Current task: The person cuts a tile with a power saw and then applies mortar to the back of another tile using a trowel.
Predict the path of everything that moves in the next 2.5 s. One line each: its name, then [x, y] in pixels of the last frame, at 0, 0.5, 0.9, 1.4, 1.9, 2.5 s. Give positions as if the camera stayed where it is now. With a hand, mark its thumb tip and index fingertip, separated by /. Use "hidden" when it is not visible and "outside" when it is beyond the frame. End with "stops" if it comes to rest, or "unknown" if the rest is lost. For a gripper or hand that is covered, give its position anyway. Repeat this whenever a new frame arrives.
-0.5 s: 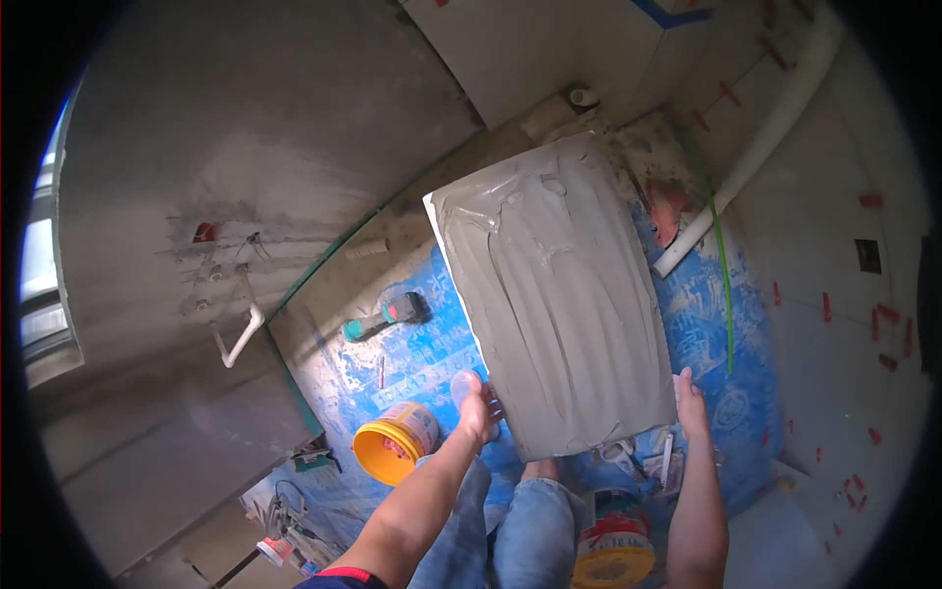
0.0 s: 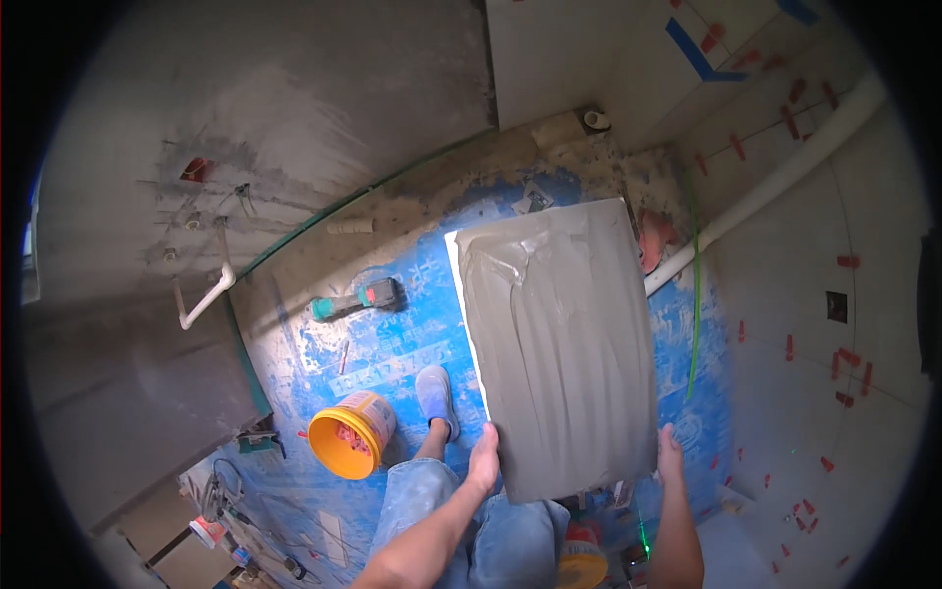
large mortar-coated tile: [559, 348] [580, 388] [634, 460] [646, 428] [637, 390] [674, 359]
left hand: [485, 424]/[498, 431] [518, 477]/[526, 478] [482, 497]/[514, 515] [453, 449]/[453, 419] [475, 387]/[463, 365] [455, 370]/[455, 356]
right hand: [669, 425]/[653, 434] [698, 459]/[683, 469] [790, 470]/[774, 491] [851, 380]/[820, 378] [886, 321]/[838, 301] [731, 341]/[725, 310]

